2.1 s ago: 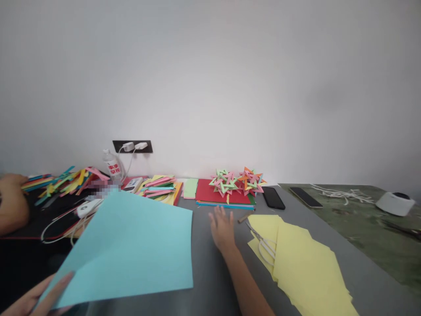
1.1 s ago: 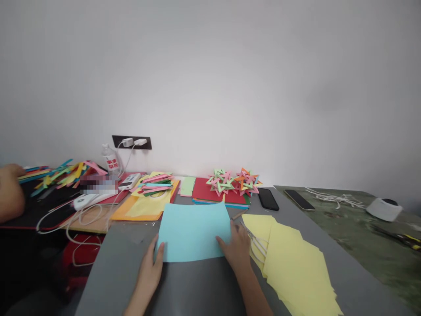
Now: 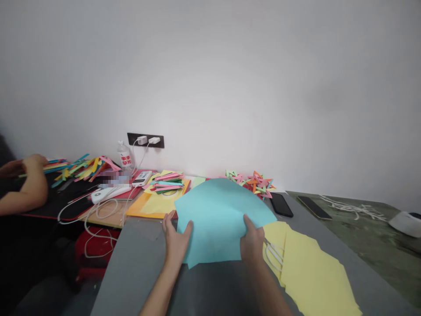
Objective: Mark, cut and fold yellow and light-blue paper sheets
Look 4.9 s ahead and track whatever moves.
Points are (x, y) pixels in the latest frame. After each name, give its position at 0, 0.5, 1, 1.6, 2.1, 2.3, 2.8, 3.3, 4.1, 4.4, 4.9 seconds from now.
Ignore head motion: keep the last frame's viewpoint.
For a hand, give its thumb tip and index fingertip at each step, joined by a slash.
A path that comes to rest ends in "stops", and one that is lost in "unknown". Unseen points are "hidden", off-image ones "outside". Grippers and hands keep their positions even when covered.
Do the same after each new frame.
light-blue paper sheet with a center fold: (220, 219) (215, 215) (227, 216) (210, 221) (221, 232) (224, 240) (221, 247) stops
left hand: (187, 224)/(176, 213) (200, 215)/(199, 210) (201, 219)/(199, 212) (199, 215)/(201, 211) (211, 224)/(209, 214) (213, 228)/(213, 217) (210, 220)/(212, 215) (209, 219)/(211, 222) (207, 219)/(208, 225) stops
right hand: (248, 216)/(250, 211) (233, 222)/(230, 210) (241, 221)/(245, 213) (230, 245)/(214, 219) (237, 215)/(238, 213) (231, 223)/(232, 217) (225, 231)/(227, 221) (226, 226)/(227, 221) (229, 222)/(226, 222) (232, 221)/(229, 224) (237, 219)/(234, 220)

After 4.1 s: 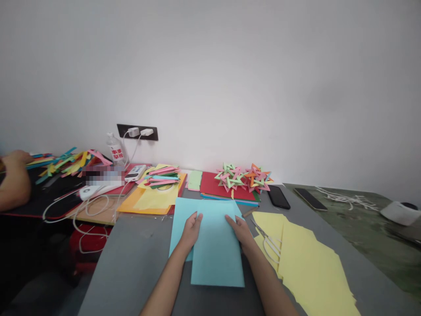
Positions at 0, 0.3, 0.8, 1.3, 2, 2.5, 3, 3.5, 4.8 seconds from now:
light-blue paper sheet with a center fold: (218, 243) (217, 243) (216, 244) (217, 246) (216, 244) (220, 234) (220, 231) (223, 233) (223, 222)
left hand: (204, 214)/(204, 220) (203, 214)/(204, 219) (203, 215)/(204, 221) (205, 216)/(207, 222) (205, 215)/(206, 221) (207, 216)/(209, 221) (205, 215)/(208, 224) (207, 217)/(211, 225) (208, 219)/(210, 221)
right hand: (226, 217)/(223, 216) (229, 215)/(226, 218) (234, 214)/(231, 214) (237, 212)/(235, 212) (238, 211)/(236, 217) unknown

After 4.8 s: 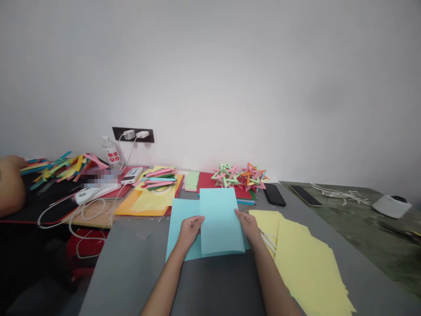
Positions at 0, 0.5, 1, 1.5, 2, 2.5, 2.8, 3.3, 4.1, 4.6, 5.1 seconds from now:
light-blue paper sheet with a center fold: (220, 221) (220, 216) (216, 212) (214, 209) (212, 206) (210, 204) (210, 203) (207, 203) (216, 216) (207, 225) (209, 222)
brown pen: hidden hidden hidden hidden hidden hidden hidden (245, 214) (246, 208) (245, 238) (246, 279)
left hand: (205, 219)/(207, 221) (205, 219)/(205, 221) (202, 217)/(201, 218) (200, 215)/(199, 216) (198, 214)/(197, 216) (195, 213)/(196, 215) (196, 213)/(195, 215) (195, 211)/(193, 212) (206, 215)/(202, 211) (194, 229)/(192, 218) (236, 247)/(235, 247)

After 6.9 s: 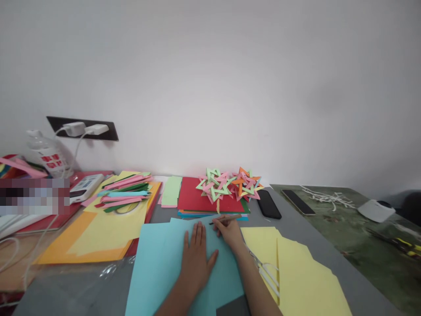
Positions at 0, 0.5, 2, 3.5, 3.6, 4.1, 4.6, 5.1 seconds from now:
brown pen: (225, 220) (225, 220) (228, 226) (227, 230) (228, 232) (226, 241) (227, 249) (228, 242)
left hand: (216, 250)/(206, 228) (216, 251)/(207, 228) (208, 246)/(207, 228) stops
right hand: (214, 220)/(216, 222) (215, 218)/(217, 222) (216, 227)/(218, 230) (216, 231)/(218, 232) (217, 234)/(219, 235) (215, 241)/(218, 243) (219, 254)/(220, 255) (217, 246)/(218, 247)

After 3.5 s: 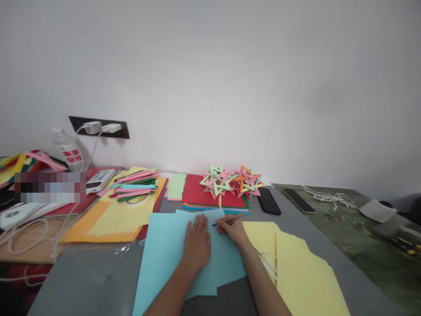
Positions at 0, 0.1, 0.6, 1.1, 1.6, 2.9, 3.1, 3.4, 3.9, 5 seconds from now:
light-blue paper sheet with a center fold: (195, 249) (195, 249) (195, 249) (195, 249) (195, 249) (195, 249) (195, 249) (195, 249) (193, 249) (196, 239)
brown pen: (228, 220) (229, 221) (226, 229) (227, 235) (228, 230) (228, 244) (232, 237) (234, 236) (235, 234) (232, 233)
right hand: (218, 220)/(219, 223) (218, 222)/(220, 225) (217, 229)/(219, 231) (220, 239)/(221, 241) (218, 232)/(219, 235) (219, 248)/(220, 251) (219, 241)/(221, 243) (221, 238)/(223, 239) (223, 232)/(225, 237) (220, 232)/(223, 237)

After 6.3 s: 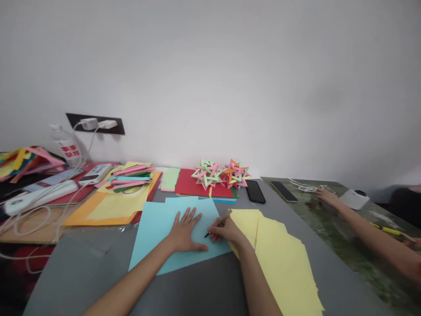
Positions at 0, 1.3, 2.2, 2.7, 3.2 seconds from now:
brown pen: (218, 224) (218, 233) (218, 233) (238, 210) (239, 225)
right hand: (209, 229)/(212, 232) (211, 241)/(213, 241) (210, 240)/(213, 241) (227, 210)/(227, 222) (205, 227)/(209, 219)

